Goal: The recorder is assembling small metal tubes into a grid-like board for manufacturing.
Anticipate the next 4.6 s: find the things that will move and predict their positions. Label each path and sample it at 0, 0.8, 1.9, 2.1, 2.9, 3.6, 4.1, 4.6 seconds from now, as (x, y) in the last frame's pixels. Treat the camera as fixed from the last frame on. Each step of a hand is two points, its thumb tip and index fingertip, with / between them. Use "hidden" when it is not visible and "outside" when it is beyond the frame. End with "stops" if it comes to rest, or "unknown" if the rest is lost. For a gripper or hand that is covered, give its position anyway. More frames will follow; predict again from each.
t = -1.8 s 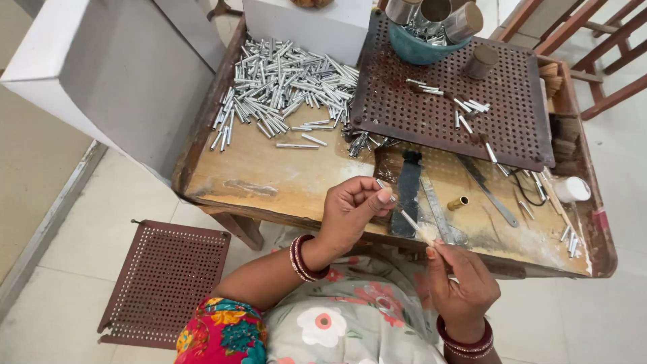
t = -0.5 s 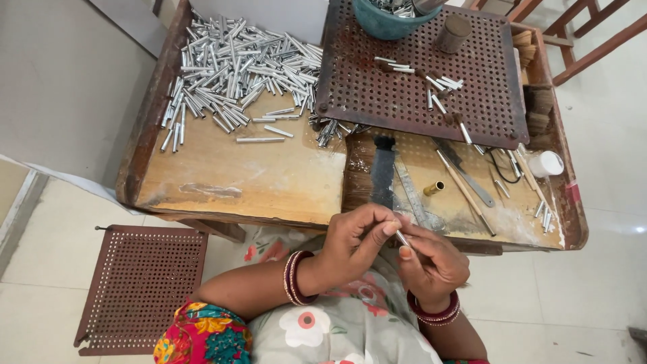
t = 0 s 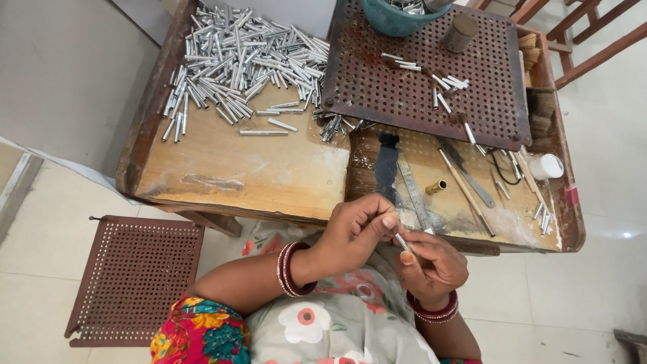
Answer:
steel ruler: (414, 196) (420, 200) (419, 176) stops
small silver metal tube: (402, 243) (446, 254) (424, 245) (408, 244) (461, 79) stops
left hand: (392, 217)/(393, 226) (407, 281)/(405, 264) (418, 247)/(420, 244) (411, 251)/(413, 253) (363, 202)/(358, 150) (341, 192)/(350, 147) (330, 175)/(324, 134) (358, 199)/(353, 180)
right hand: (404, 252)/(412, 242) (451, 254)/(457, 249) (426, 255)/(430, 258) (406, 272)/(416, 268) (469, 92)/(499, 65) (416, 214)/(420, 167) (374, 185)/(377, 178) (368, 192)/(371, 190)

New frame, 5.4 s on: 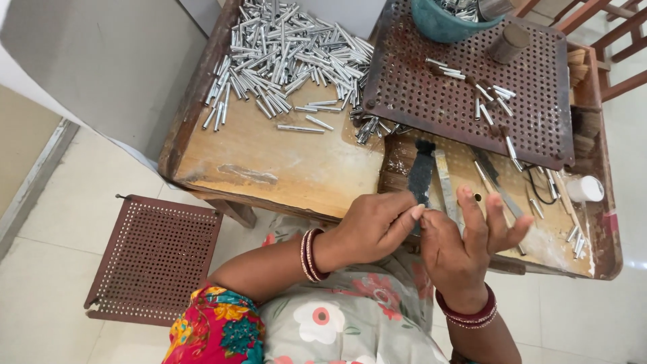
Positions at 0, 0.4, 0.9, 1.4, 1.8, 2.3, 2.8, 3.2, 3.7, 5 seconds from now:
small brass cylinder: (475, 198) (475, 198) (475, 198) (475, 198) (482, 197) (491, 195) (498, 212) (497, 213) (490, 210) (485, 203)
tuft of brown bristles: (421, 214) (429, 233) (460, 242) (484, 200) (476, 211) (485, 210) (494, 209) (492, 210) (481, 206) (483, 221)
left hand: (420, 213)/(409, 215) (423, 226)/(418, 231) (460, 240)/(451, 245) (473, 215)/(501, 159) (470, 214)/(498, 173) (459, 259)/(467, 249) (453, 263)/(463, 250) (456, 255)/(432, 242) (383, 175)/(376, 162) (441, 213)/(442, 188)
right hand: (424, 213)/(430, 217) (433, 234)/(437, 227) (450, 254)/(457, 233) (495, 200)/(494, 198) (483, 211)/(480, 206) (482, 202)/(525, 175) (475, 208)/(489, 206) (477, 209)/(491, 209) (464, 208)/(483, 209) (507, 227)/(500, 222)

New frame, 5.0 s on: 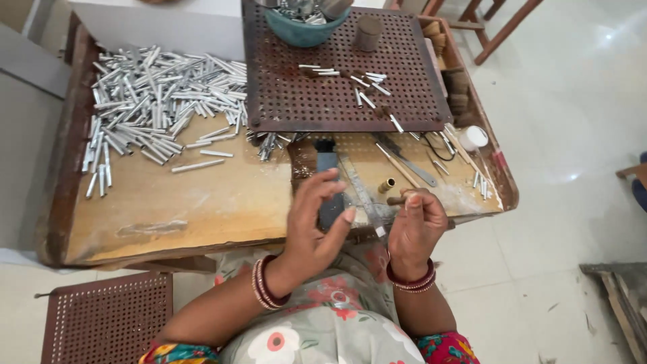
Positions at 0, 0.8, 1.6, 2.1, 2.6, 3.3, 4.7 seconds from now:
tuft of brown bristles: (396, 200) (372, 220) (353, 219) (385, 208) (386, 211) (372, 228) (369, 233)
left hand: (347, 210)/(338, 187) (362, 217)/(360, 220) (342, 217)/(341, 225) (205, 125)/(209, 123) (196, 133)/(200, 125) (351, 233)/(351, 223) (347, 235)/(346, 229)
right hand: (416, 199)/(411, 196) (380, 223)/(381, 216) (356, 213)/(360, 214) (393, 206)/(395, 205) (390, 209)/(394, 204) (386, 224)/(384, 219) (367, 248)/(372, 216)

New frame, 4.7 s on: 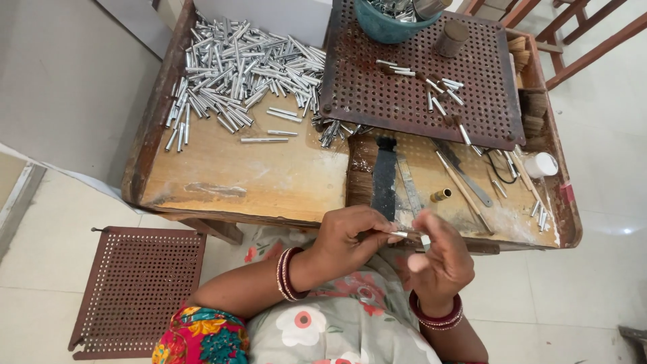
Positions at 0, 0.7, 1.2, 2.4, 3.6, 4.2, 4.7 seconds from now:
small silver metal tube: (400, 234) (399, 230) (377, 195) (370, 198) (392, 238) (403, 243) (439, 253)
left hand: (390, 235)/(390, 228) (393, 238)/(397, 226) (376, 205)/(376, 199) (377, 208)/(377, 209) (384, 216)/(385, 224) (408, 249)/(399, 249) (393, 284)/(401, 264)
right hand: (407, 251)/(416, 221) (408, 243)/(410, 225) (467, 194)/(475, 192) (465, 206)/(467, 199) (400, 251)/(406, 242) (405, 269)/(417, 255) (442, 267)/(442, 260)

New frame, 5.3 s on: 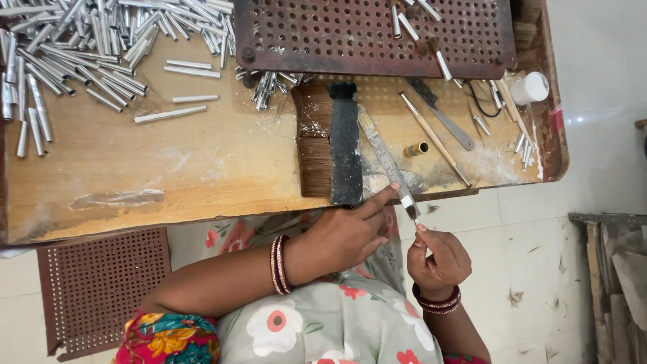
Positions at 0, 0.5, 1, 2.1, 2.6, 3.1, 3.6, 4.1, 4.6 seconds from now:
steel ruler: (387, 162) (363, 194) stops
small silver metal tube: (421, 230) (388, 228) hidden (420, 9) outside stops
tuft of brown bristles: hidden hidden hidden hidden hidden hidden (307, 189) (343, 192) (364, 227)
left hand: (380, 244)/(379, 222) (382, 223)/(383, 222) (226, 155)/(213, 142) (248, 134)/(239, 123) (321, 212)/(315, 149) (278, 208)/(244, 148) (300, 202)/(297, 183) (304, 209)/(293, 183) (349, 231)/(345, 227)
right hand: (424, 234)/(421, 226) (378, 236)/(377, 239) (353, 256)/(343, 244) (422, 26)/(434, 17) (370, 192)/(374, 171) (322, 216)/(329, 205) (315, 180)/(326, 183) (349, 194)/(355, 186) (354, 229)/(364, 199)

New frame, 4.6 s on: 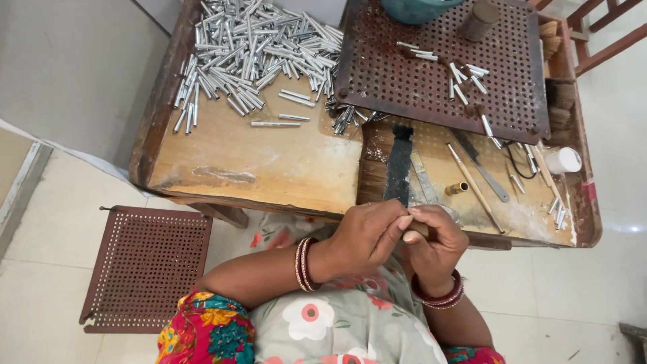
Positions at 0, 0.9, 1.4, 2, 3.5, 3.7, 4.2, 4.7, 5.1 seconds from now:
small brass cylinder: (456, 188) (465, 180) (470, 176) (476, 183) (476, 182) (471, 187) (465, 186) stops
tuft of brown bristles: (417, 226) (470, 186) (473, 175) (474, 181) (468, 180) (466, 184) (465, 212) (445, 226) (444, 223)
left hand: (408, 221)/(404, 221) (454, 189)/(485, 148) (454, 170)/(496, 121) (360, 151)/(349, 135) (353, 160)/(348, 151) (354, 165)/(350, 156) (439, 209)/(439, 183) (441, 221)/(436, 222) (435, 219)/(427, 214)
right hand: (406, 231)/(415, 210) (477, 183)/(474, 180) (448, 208)/(494, 163) (453, 181)/(461, 174) (453, 182)/(469, 178) (467, 177)/(472, 176) (489, 216)/(480, 211) (451, 237)/(452, 214) (447, 221)/(448, 220)

